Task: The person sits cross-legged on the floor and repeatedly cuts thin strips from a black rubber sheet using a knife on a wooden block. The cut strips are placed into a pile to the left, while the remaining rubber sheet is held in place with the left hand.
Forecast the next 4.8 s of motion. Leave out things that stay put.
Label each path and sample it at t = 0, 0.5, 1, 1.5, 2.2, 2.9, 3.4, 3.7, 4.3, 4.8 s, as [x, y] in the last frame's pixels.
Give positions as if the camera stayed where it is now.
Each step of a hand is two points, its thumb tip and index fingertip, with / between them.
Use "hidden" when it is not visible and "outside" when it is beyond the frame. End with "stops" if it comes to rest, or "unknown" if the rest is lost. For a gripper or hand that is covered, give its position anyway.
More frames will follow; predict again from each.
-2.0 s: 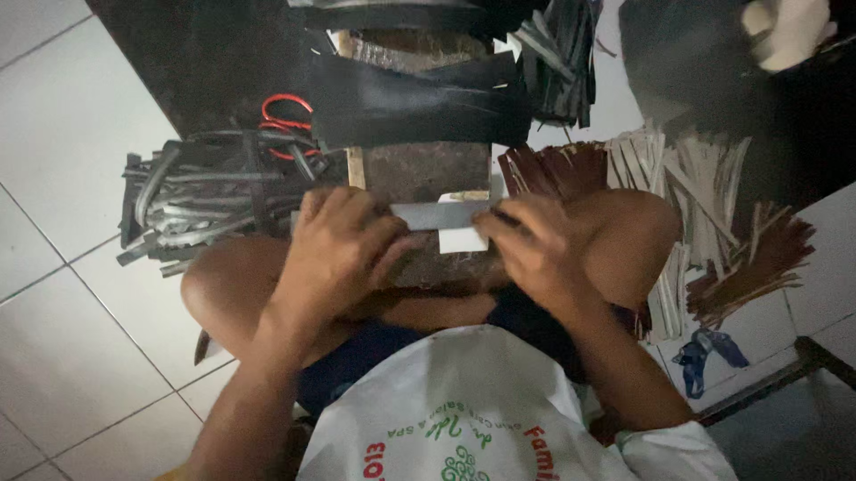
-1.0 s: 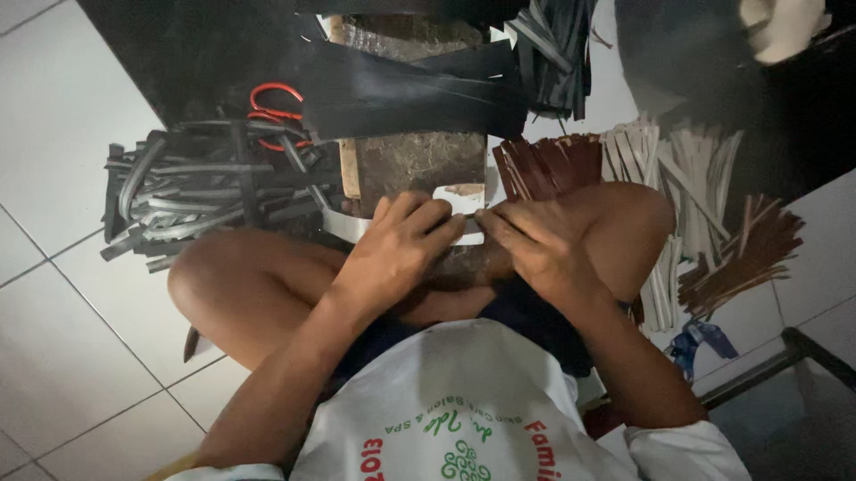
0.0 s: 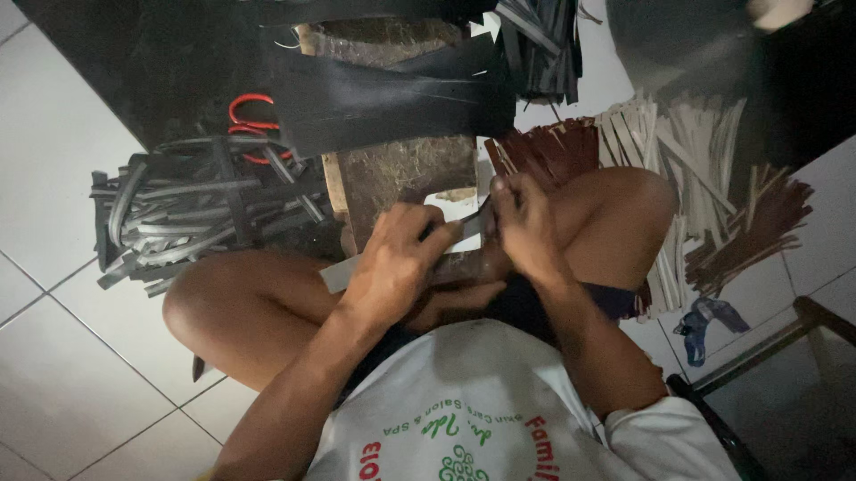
black strip with grey underside: [441, 240] [470, 227] [482, 227] [503, 211] [408, 245] [418, 244] [423, 245] [417, 248] [437, 237] [471, 226]
left hand: [437, 250]/[455, 226] [441, 253]/[458, 227] [452, 255]/[467, 225] [464, 261]/[483, 236] [419, 255]/[439, 201] [440, 272]/[452, 233] [445, 265]/[460, 228] [468, 294]/[459, 237] [437, 251]/[457, 224] [439, 245]/[462, 219]
right hand: [498, 187]/[490, 194] [508, 162]/[510, 175] [509, 145]/[512, 155] [562, 113]/[570, 121] [497, 270]/[497, 255] [490, 234]/[474, 222] [501, 216]/[496, 200] [487, 201]/[483, 205] [496, 182]/[492, 192] [503, 166]/[504, 176]

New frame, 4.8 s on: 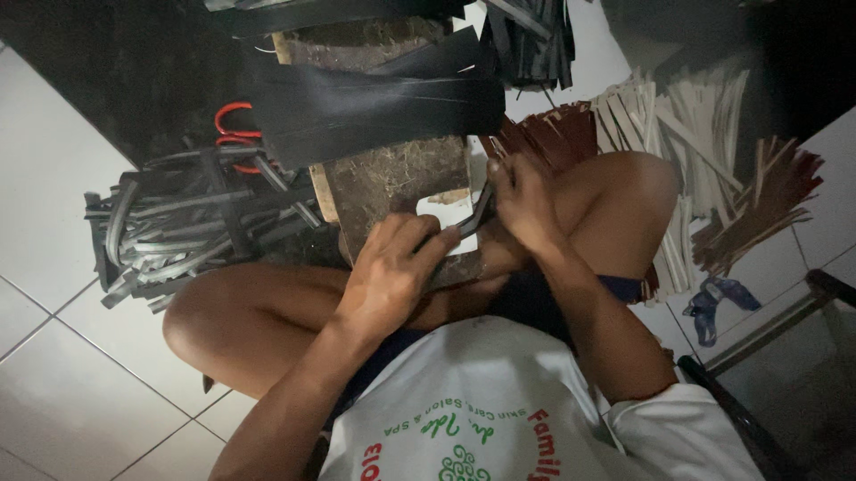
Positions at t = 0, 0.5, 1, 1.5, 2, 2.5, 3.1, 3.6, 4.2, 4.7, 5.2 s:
black strip with grey underside: [465, 230] [475, 227] [481, 218] [487, 210] [663, 109] [675, 172] outside hidden hidden hidden hidden
black strip with grey underside: hidden hidden hidden hidden hidden hidden hidden [408, 123] [384, 258] [403, 264] [407, 257]
left hand: [433, 256]/[453, 228] [442, 259]/[461, 229] [459, 268]/[466, 232] [463, 263]/[481, 230] [546, 249]/[553, 174] [442, 217]/[442, 102] outside [377, 155]/[371, 100] [399, 295]/[383, 270] [443, 275]/[447, 242] [427, 276]/[443, 241]
right hand: [495, 164]/[498, 174] [500, 154]/[502, 159] [494, 143]/[500, 154] [499, 129]/[511, 137] [678, 166]/[694, 155] [781, 172]/[796, 146] outside [465, 136]/[470, 94] [471, 265]/[457, 248] [485, 251]/[468, 231] [494, 250]/[472, 234]

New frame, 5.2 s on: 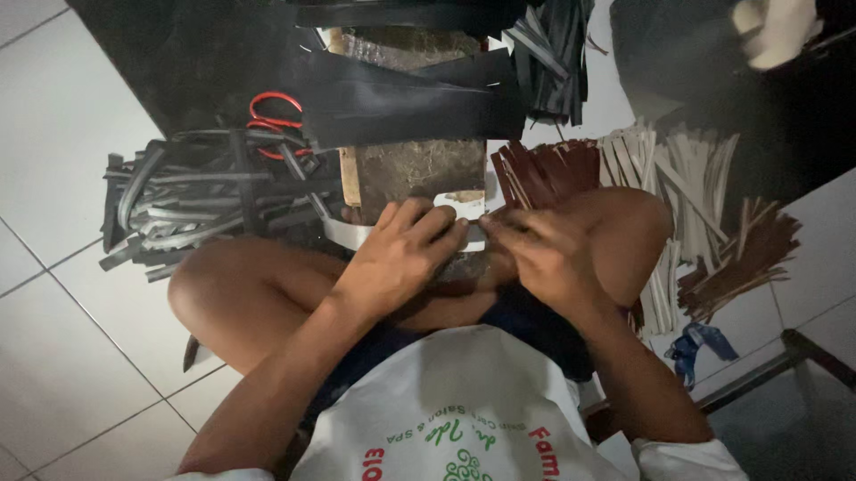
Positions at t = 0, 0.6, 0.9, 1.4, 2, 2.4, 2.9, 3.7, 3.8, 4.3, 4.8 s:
black strip with grey underside: [425, 234] [430, 235] [442, 230] [481, 224] [492, 221] [506, 213] [541, 224] [433, 228] [431, 227] [428, 226] [418, 240]
left hand: [442, 252]/[462, 221] [447, 245]/[464, 220] [451, 242]/[468, 216] [450, 234]/[475, 213] [457, 237]/[480, 213] [483, 245]/[501, 218] [522, 219]/[529, 197] [463, 242]/[467, 215] [459, 242]/[465, 215] [446, 257]/[461, 220] [467, 256]/[479, 209]
right hand: [505, 241]/[487, 222] [498, 201]/[493, 207] [507, 186]/[499, 194] [523, 175]/[517, 184] [523, 154]/[527, 166] [544, 134]/[551, 139] [645, 375]/[642, 325] [493, 229]/[486, 207] [496, 225]/[486, 205] [493, 224]/[486, 213] [494, 200]/[490, 204]

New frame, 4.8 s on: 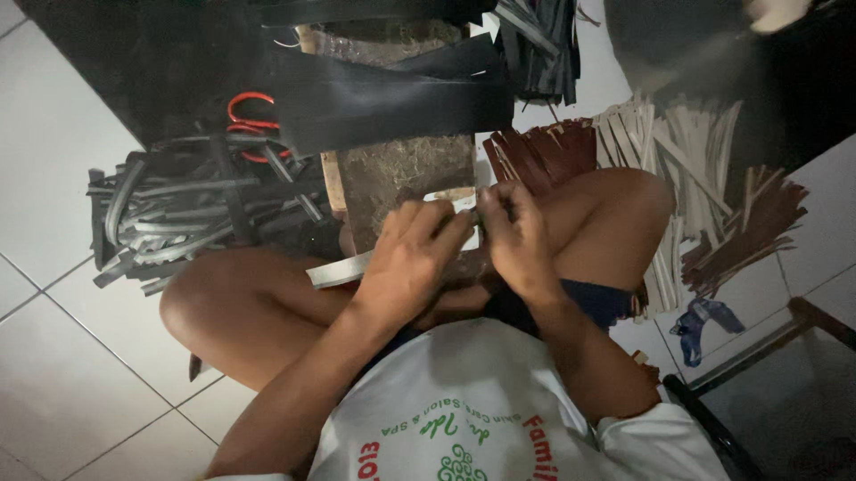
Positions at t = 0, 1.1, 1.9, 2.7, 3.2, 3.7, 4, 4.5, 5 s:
black strip with grey underside: [408, 249] [458, 223] [477, 219] [484, 218] [493, 203] [598, 176] outside hidden hidden
black strip with grey underside: hidden hidden hidden hidden hidden hidden hidden [409, 109] [397, 223]
left hand: [460, 264]/[468, 215] [435, 240]/[456, 216] [439, 241]/[462, 215] [445, 240]/[466, 218] [462, 245]/[482, 213] [488, 242]/[488, 217] [315, 67]/[310, 47] [374, 127]/[374, 82] [359, 261]/[365, 239]
right hand: [486, 200]/[482, 203] [502, 170]/[498, 182] [516, 155]/[517, 166] [514, 138]/[518, 149] [515, 131]/[523, 136] [738, 94]/[734, 93] outside [474, 109]/[479, 80] [488, 227]/[479, 216]

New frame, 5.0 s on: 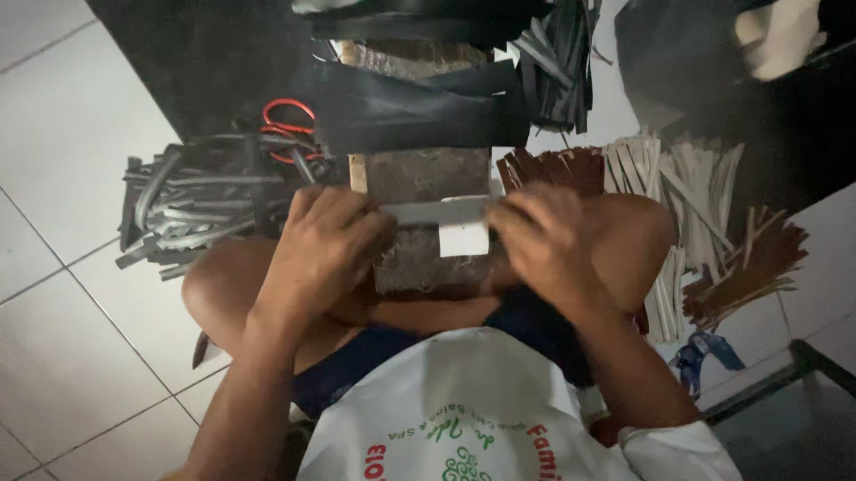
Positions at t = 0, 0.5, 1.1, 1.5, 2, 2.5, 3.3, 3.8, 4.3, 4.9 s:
black strip with grey underside: [417, 212] [436, 235] [434, 236] [423, 253] [441, 235] [477, 225] [492, 227] [503, 217] [580, 189] [421, 245]
left hand: [380, 242]/[388, 222] [461, 248]/[467, 221] [446, 260]/[464, 226] [467, 244]/[487, 217] [448, 245]/[472, 217] [454, 234]/[476, 212] [456, 238]/[480, 217] [467, 239]/[492, 214] [495, 248]/[507, 226] [440, 255]/[460, 205]
right hand: [499, 225]/[492, 213] [503, 241]/[494, 217] [496, 241]/[482, 225] [500, 213]/[494, 214] [505, 197]/[501, 205] [524, 178]/[520, 186] [535, 161]/[535, 173] [534, 150]/[539, 162] [679, 138]/[675, 140] [511, 250]/[514, 234]

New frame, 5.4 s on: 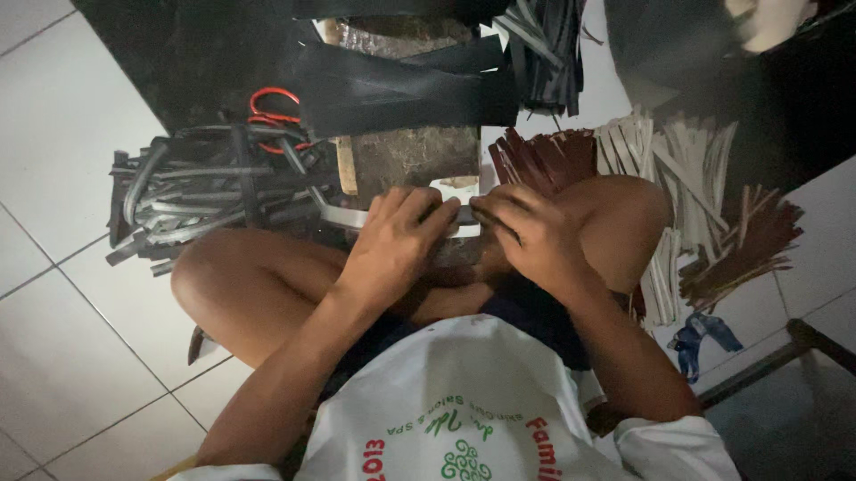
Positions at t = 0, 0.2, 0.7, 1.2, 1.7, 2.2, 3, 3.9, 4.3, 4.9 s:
black strip with grey underside: [425, 218] [422, 216] [423, 217] [420, 215] [443, 210] [469, 207] [484, 209] [496, 197] [587, 154] hidden
left hand: [447, 232]/[456, 205] [442, 235]/[456, 206] [443, 233]/[462, 204] [436, 225]/[458, 199] [438, 216]/[462, 194] [442, 216]/[464, 195] [447, 218]/[470, 198] [469, 226]/[492, 203] [497, 215]/[497, 194] [393, 73]/[406, 27]
right hand: [492, 223]/[476, 199] [493, 218]/[478, 203] [502, 201]/[496, 184] [490, 184]/[489, 190] [502, 174]/[500, 181] [514, 166]/[511, 175] [519, 156]/[523, 166] [522, 138]/[531, 144] [677, 80]/[678, 87] [496, 85]/[507, 50]

